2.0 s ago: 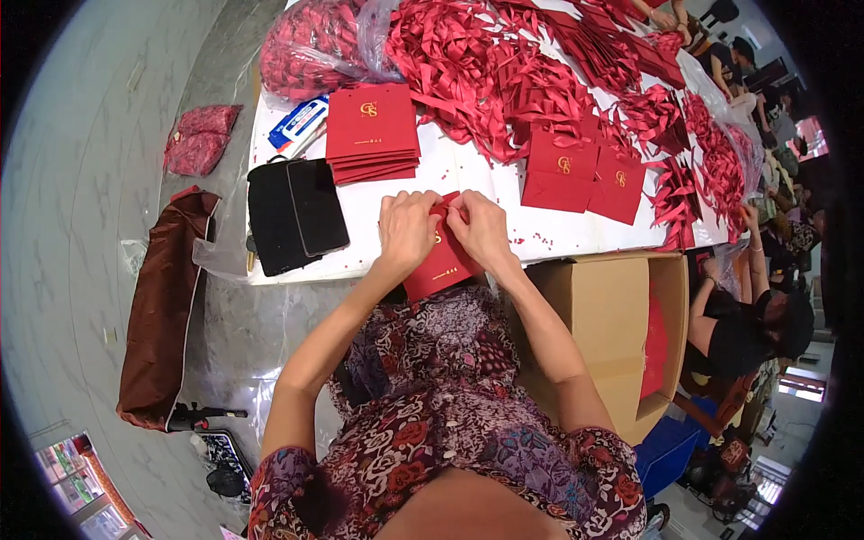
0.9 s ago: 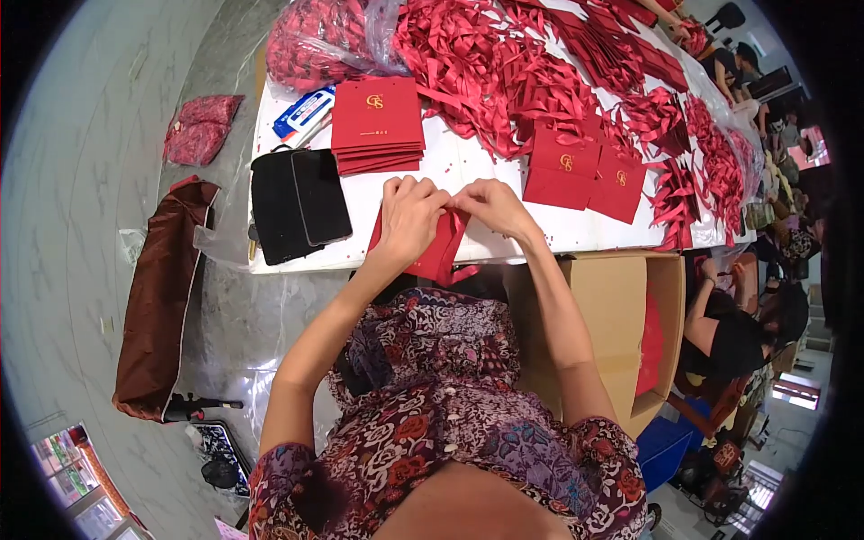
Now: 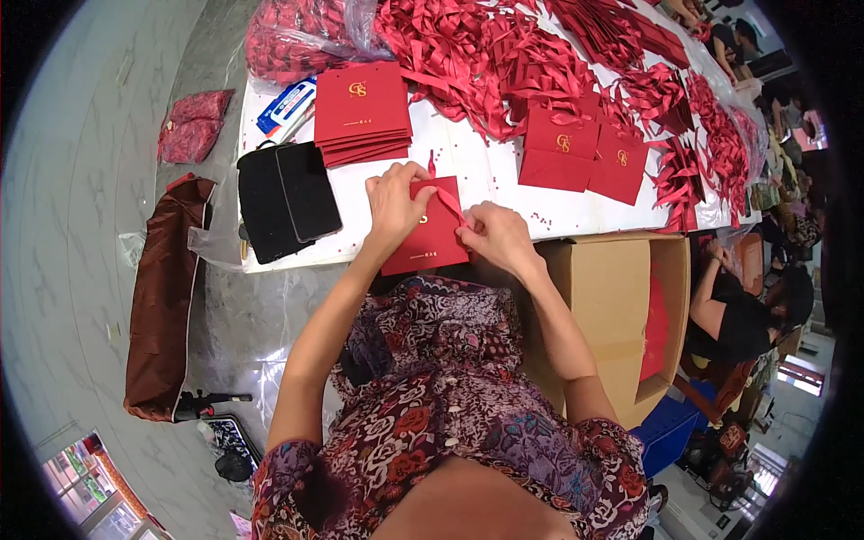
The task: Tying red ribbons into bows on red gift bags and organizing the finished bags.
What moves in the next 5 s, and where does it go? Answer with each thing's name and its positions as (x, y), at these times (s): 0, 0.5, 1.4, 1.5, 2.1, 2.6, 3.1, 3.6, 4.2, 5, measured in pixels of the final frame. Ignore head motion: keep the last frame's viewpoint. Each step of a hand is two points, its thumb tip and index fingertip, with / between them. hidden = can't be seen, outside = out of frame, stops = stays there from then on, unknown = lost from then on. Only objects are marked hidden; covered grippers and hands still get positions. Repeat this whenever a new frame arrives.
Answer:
red gift bag with gold logo: (427, 227) (428, 214) (428, 214) (428, 214) (428, 214) (438, 219) (440, 228) (455, 219) (454, 222) (450, 238)
red satin ribbon: (451, 204) (457, 204) (448, 219) (450, 220) (485, 191) (505, 201) (501, 197) (498, 188) (496, 190) (463, 248)
left hand: (433, 189)/(424, 180) (460, 230)/(456, 216) (437, 232)/(442, 218) (438, 231)/(443, 217) (424, 211)/(425, 198) (426, 203)/(422, 179) (420, 196)/(423, 190) (423, 196)/(424, 189) (423, 197)/(426, 192) (434, 211)/(430, 203)
right hand: (457, 230)/(474, 228) (466, 172)/(466, 181) (453, 216)/(461, 209) (457, 216)/(465, 211) (441, 214)/(445, 207) (442, 199)/(451, 195) (436, 204)/(446, 202) (437, 203)/(446, 201) (435, 205)/(445, 203) (446, 197)/(448, 200)

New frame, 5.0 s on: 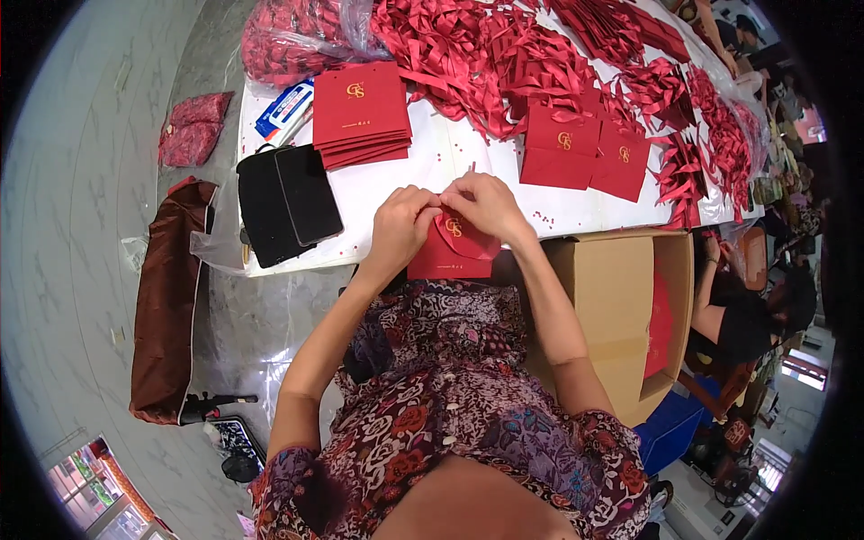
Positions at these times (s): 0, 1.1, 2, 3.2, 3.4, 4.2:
red gift bag with gold logo: (452, 240) (436, 240) (446, 211) (438, 227) (437, 226) (447, 225)
red satin ribbon: (466, 248) (453, 240) (463, 226) (438, 156) stops
red satin ribbon: hidden hidden hidden hidden (451, 106) (536, 147)
left hand: (435, 212)/(431, 204) (438, 181)/(425, 175) (421, 194)/(405, 171) (448, 266)/(450, 222) (457, 257)/(450, 213) (455, 207)/(446, 178)
right hand: (447, 197)/(450, 200) (455, 177)/(467, 178) (480, 154)/(483, 153) (450, 105)/(450, 100) (450, 115)/(448, 106) (578, 146)/(577, 133)

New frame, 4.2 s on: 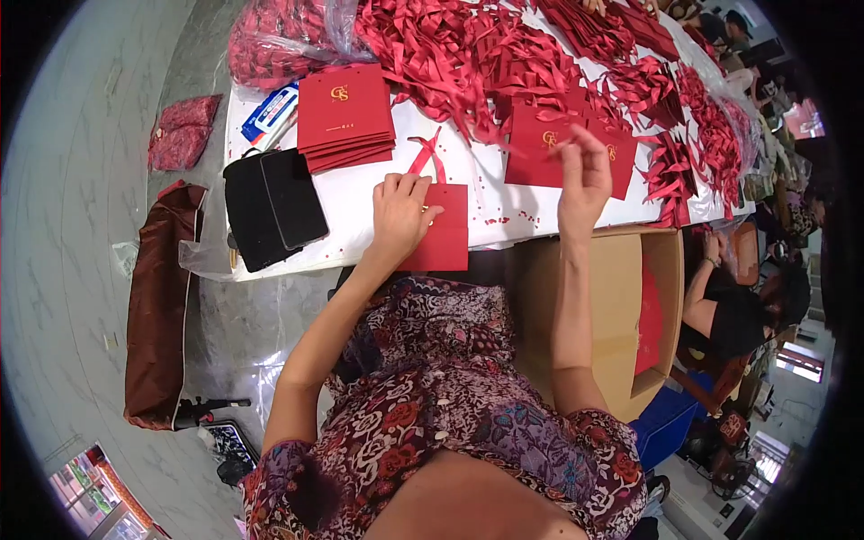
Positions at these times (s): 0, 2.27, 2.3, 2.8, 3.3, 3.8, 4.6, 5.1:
red gift bag with gold logo: (432, 228) (422, 234) (424, 234) (421, 221) (416, 224) (416, 224) (413, 227) (418, 233)
red satin ribbon: (520, 148) (451, 173) (449, 180) (452, 209) (455, 211) (465, 190) (472, 198) (471, 199)
left hand: (439, 210)/(430, 181) (443, 208)/(438, 200) (445, 210)/(440, 200) (429, 183)/(419, 174) (437, 238)/(435, 224) (407, 212)/(412, 206) (394, 196)/(389, 180) (399, 200)/(400, 186)
right hand: (562, 147)/(561, 134) (439, 175)/(440, 180) (444, 164)/(446, 167) (459, 216)/(464, 220) (460, 171)/(459, 174) (415, 222)/(411, 207) (415, 203)/(420, 196) (411, 201)/(418, 197)

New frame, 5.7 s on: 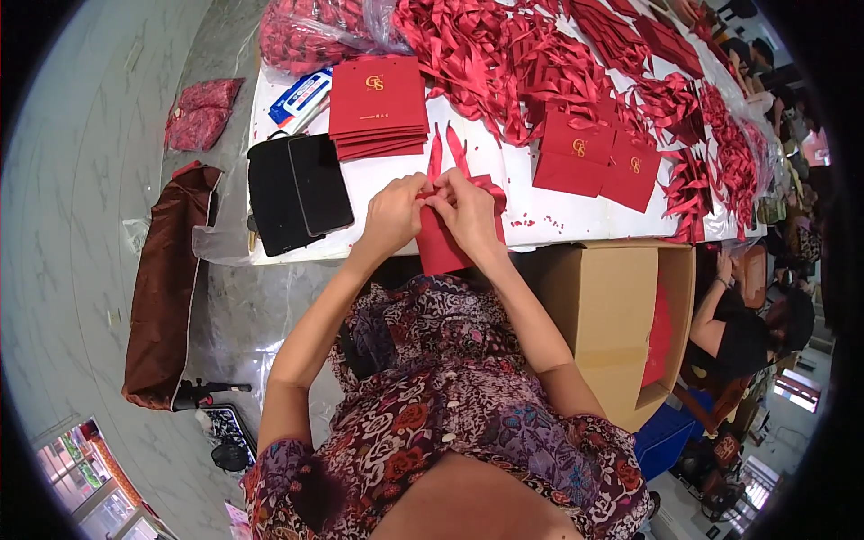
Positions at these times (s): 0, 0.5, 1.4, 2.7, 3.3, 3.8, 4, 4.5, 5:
red gift bag with gold logo: (454, 229) (447, 240) (440, 241) (464, 223) (456, 214) (581, 177) (647, 188) (625, 167) (635, 154)
red satin ribbon: (447, 153) (447, 153) (447, 153) (489, 164) (491, 154) hidden hidden hidden hidden
red satin ribbon: (494, 194) (466, 225) (451, 206) (481, 196) (459, 176) (597, 145) (666, 167) (636, 142) (643, 132)
left hand: (423, 197)/(425, 188) (437, 202)/(435, 193) (434, 196)/(420, 193) (448, 203)/(443, 181) (446, 208)/(434, 182) (476, 200)/(472, 180) (453, 213)/(455, 201) (437, 202)/(440, 189) (383, 144)/(386, 111)
right hand: (433, 197)/(442, 190) (445, 195)/(444, 196) (480, 162)/(487, 170) (487, 145)/(483, 147) (508, 162)/(514, 148) (600, 188)/(620, 177) (651, 191)/(674, 197) (617, 173)/(646, 167) (628, 165)/(647, 161)

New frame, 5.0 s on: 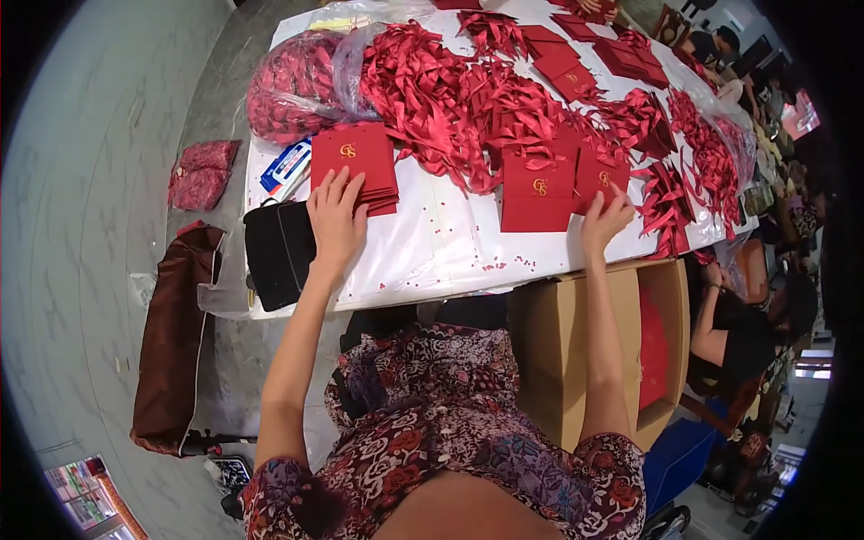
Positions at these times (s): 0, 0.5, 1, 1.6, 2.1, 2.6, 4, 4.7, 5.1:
red gift bag with gold logo: (351, 162) (381, 206) (415, 256) (412, 257) (422, 257) (427, 272) (419, 282) (418, 260) (409, 260)
red satin ribbon: hidden (469, 174) (444, 196) (442, 221) (500, 320) (444, 238) (449, 268) (455, 263) (447, 237)
left hand: (363, 206)/(363, 176) (385, 252)/(398, 230) (428, 271)/(440, 250) (456, 247)/(463, 252) (424, 243)/(414, 217) (428, 244)/(423, 227) (440, 254)/(437, 245) (435, 231)/(427, 218) (439, 270)/(441, 265)
right hand: (598, 193)/(617, 186) (460, 194)/(471, 192) (463, 217)/(467, 215) (467, 261)/(466, 252) (505, 252)/(496, 244) (440, 235)/(446, 234) (446, 214)/(450, 224) (457, 247)/(461, 258) (470, 201)/(468, 215)

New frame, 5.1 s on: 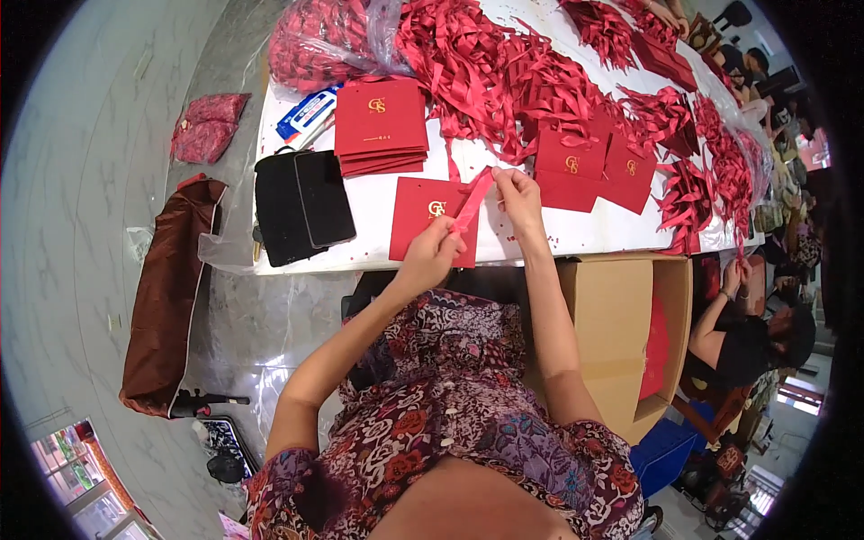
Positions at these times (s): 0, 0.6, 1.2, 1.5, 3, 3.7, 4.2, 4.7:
red gift bag with gold logo: (431, 220) (431, 220) (433, 233) (448, 225) (446, 213) stops
red satin ribbon: (471, 202) (471, 188) (487, 198) (476, 192) (454, 189) stops
white tissue: hidden hidden hidden hidden hidden (306, 98) (300, 95) (643, 449)
left hand: (457, 237)/(459, 232) (418, 200)/(420, 187) (418, 202)/(418, 188) (421, 199)/(420, 192) (326, 120)/(323, 105) (302, 101)/(300, 95) (310, 116)/(308, 113) (612, 414)/(643, 400)
right hand: (494, 170)/(491, 184) (433, 209)/(435, 200) (432, 203)/(443, 204) (430, 199)/(441, 201) (398, 192)/(397, 180) (379, 174)/(373, 155) (477, 215)/(475, 204) (480, 217)/(476, 205)

